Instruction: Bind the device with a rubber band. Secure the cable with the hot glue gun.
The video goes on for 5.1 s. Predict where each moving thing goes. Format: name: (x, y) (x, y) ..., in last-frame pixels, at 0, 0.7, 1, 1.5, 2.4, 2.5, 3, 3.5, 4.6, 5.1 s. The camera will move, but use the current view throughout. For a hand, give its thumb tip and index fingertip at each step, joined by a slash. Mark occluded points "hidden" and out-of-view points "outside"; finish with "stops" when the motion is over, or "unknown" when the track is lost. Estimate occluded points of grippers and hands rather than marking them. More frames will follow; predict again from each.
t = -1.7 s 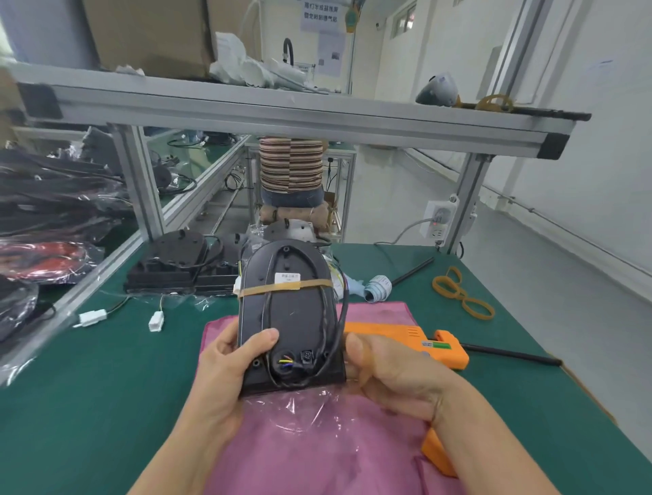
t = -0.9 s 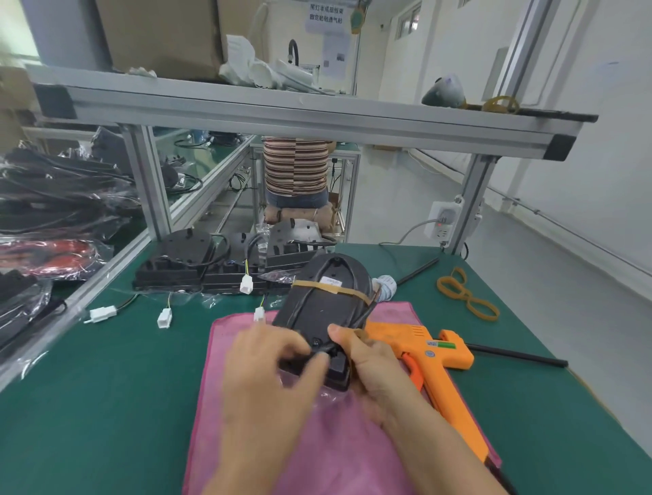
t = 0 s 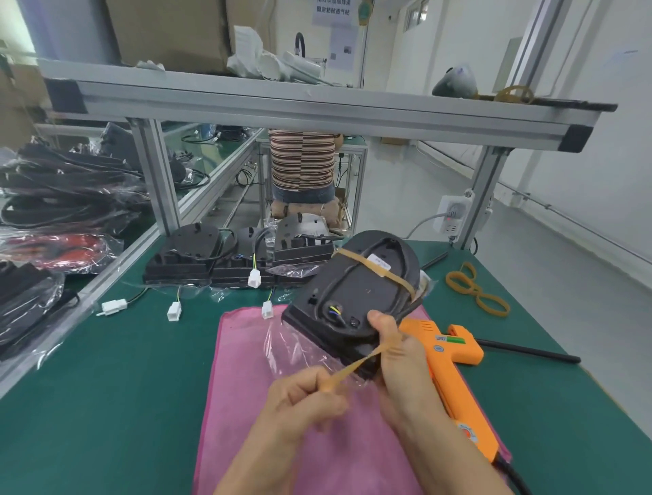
black device with banded cable: (354, 301) (348, 343) (353, 376) (346, 353) (306, 362) (309, 360) (320, 370) stops
tan rubber band: (359, 363) (341, 359) (339, 385) (337, 350) (319, 361) (321, 356) (330, 367) (329, 365) (315, 358) (303, 354)
orange hot glue gun: (440, 352) (440, 352) (440, 352) (440, 352) (440, 352) (440, 352) (438, 349) (438, 337) (423, 298) (436, 305)
left hand: (350, 419)/(332, 419) (292, 408)/(287, 419) (285, 422)/(273, 441) (233, 361)/(238, 353) (305, 355)/(304, 345) (306, 356)/(307, 346) (321, 364)/(300, 348) (318, 370)/(304, 345) (307, 395)/(308, 336) (309, 399)/(307, 326)
right hand: (358, 311)/(353, 324) (369, 370)/(351, 368) (380, 381)/(375, 379) (368, 363)/(347, 355) (361, 399)/(356, 375) (359, 418)/(350, 389) (433, 371)/(442, 363) (423, 372)/(417, 362) (414, 318)/(404, 329) (430, 331)/(420, 337)

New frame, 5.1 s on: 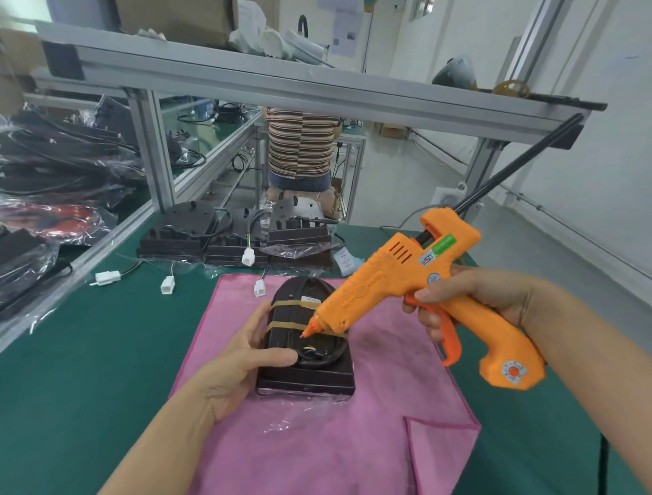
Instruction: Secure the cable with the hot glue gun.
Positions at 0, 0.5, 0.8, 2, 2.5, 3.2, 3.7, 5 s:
left hand: (297, 367)/(298, 302) (299, 381)/(302, 306) stops
right hand: (415, 306)/(406, 313) (422, 311)/(412, 317) (426, 312)/(415, 317) (418, 315)/(408, 318) (426, 319)/(416, 320) (422, 315)/(408, 312) (416, 314)/(405, 311) (424, 312)/(412, 308)

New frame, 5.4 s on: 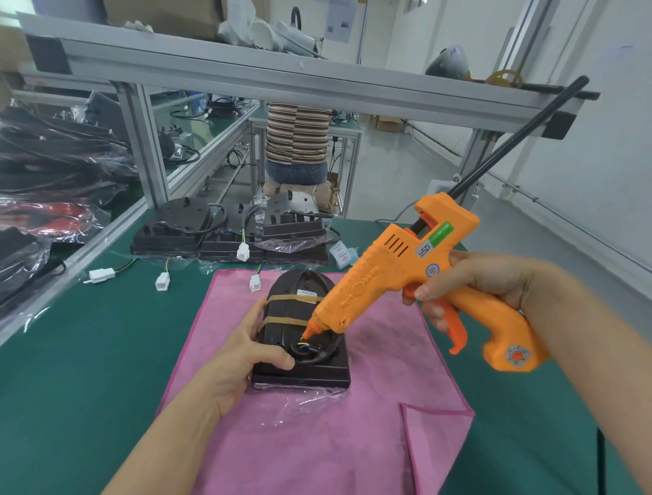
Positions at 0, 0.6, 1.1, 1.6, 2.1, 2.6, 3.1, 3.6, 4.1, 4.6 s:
tan rubber band: (288, 320) (287, 321) (288, 320) (288, 320) (287, 321) (286, 321) (284, 321) (286, 321) (301, 323) (302, 323)
orange hot glue gun: (419, 262) (412, 266) (415, 264) (413, 263) (411, 260) (407, 251) (395, 248) (404, 255) (427, 262) (410, 290)
right hand: (416, 303)/(408, 301) (411, 306)/(401, 304) (414, 305)/(401, 303) (412, 305)/(402, 303) (412, 302)/(405, 302) (410, 295)/(401, 292) (400, 292)/(394, 290) (409, 296)/(397, 296) (407, 286)/(400, 297) (396, 291)/(396, 318)

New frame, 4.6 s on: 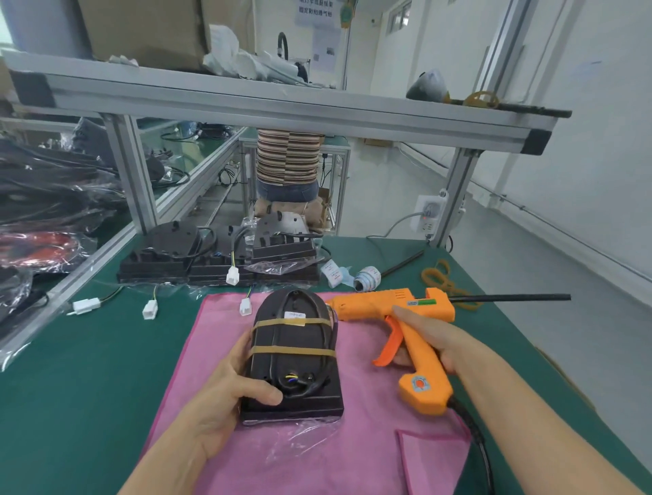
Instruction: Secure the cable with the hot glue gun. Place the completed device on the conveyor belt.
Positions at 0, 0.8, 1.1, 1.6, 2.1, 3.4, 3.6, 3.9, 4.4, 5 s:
black device with banded cable: (293, 355) (263, 335) (224, 323) (17, 292) outside outside outside outside outside hidden
tan rubber band: (292, 350) (258, 332) (218, 319) (2, 287) outside outside outside outside hidden hidden
left hand: (275, 417)/(288, 331) (252, 385)/(240, 310) (211, 373)/(189, 312) (24, 326)/outside outside (115, 252)/(103, 241) (178, 251)/(171, 237) (243, 241)/(238, 231) (261, 240)/(259, 244) (275, 256)/(252, 253)
right hand: (388, 310)/(389, 338) (277, 321)/(287, 288) (242, 311)/(245, 275) (62, 272)/(58, 252) outside (135, 249)/(148, 235) (192, 244)/(198, 228) (267, 232)/(266, 219) (297, 233)/(307, 234) (305, 248)/(315, 240)

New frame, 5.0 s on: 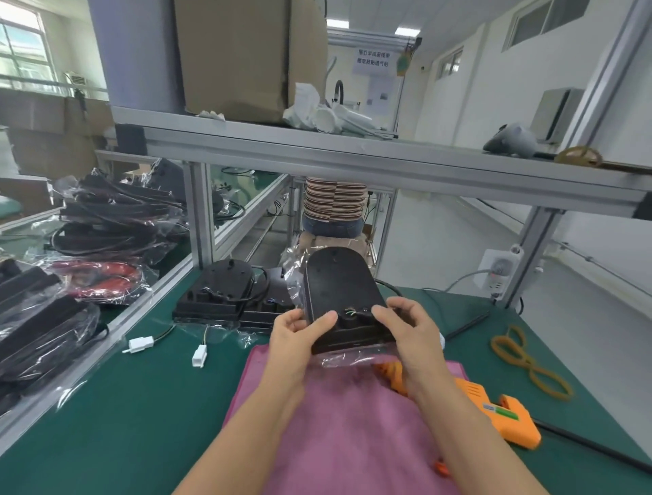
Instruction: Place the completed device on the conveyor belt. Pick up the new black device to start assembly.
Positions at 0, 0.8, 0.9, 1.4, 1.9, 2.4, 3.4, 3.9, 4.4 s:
black device with loose cable: (343, 299) (331, 425) (332, 434) (330, 430) (341, 431) (347, 425) (343, 436) (342, 438) (347, 442)
left hand: (338, 317)/(311, 308) (351, 487)/(328, 418) (352, 493)/(331, 423) outside/(325, 426) outside/(338, 421) (338, 339)/(349, 300) (325, 358)/(330, 358) (309, 396)/(313, 400) (302, 393)/(309, 384)
right hand: (370, 310)/(381, 301) (386, 434)/(378, 404) (382, 432)/(377, 403) (354, 433)/(394, 354) (369, 418)/(383, 356) (365, 410)/(378, 343) (364, 396)/(367, 378) (357, 389)/(352, 396) outside

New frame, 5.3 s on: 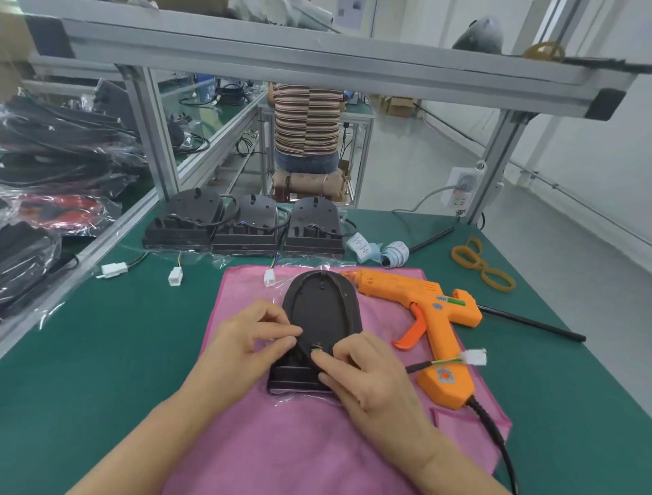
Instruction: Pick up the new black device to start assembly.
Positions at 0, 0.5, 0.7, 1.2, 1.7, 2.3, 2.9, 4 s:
black device with loose cable: (319, 329) (319, 328) (320, 331) (322, 329) (323, 327) (323, 323) (326, 342) (324, 340)
roll of label stickers: (386, 253) (386, 253) (386, 253) (386, 253) (386, 253) (386, 253) (367, 248) (384, 247)
left hand: (289, 339)/(305, 331) (301, 373)/(298, 357) (298, 371)/(300, 360) (332, 366)/(331, 361) (343, 356)/(354, 355) (362, 360)/(360, 363) (384, 290)/(390, 284) (371, 237)/(372, 243)
right hand: (326, 366)/(319, 352) (327, 376)/(313, 368) (356, 373)/(357, 378) (360, 345)/(354, 337) (347, 337)/(349, 323) (345, 338)/(349, 334) (376, 248)/(371, 234) (377, 231)/(377, 227)

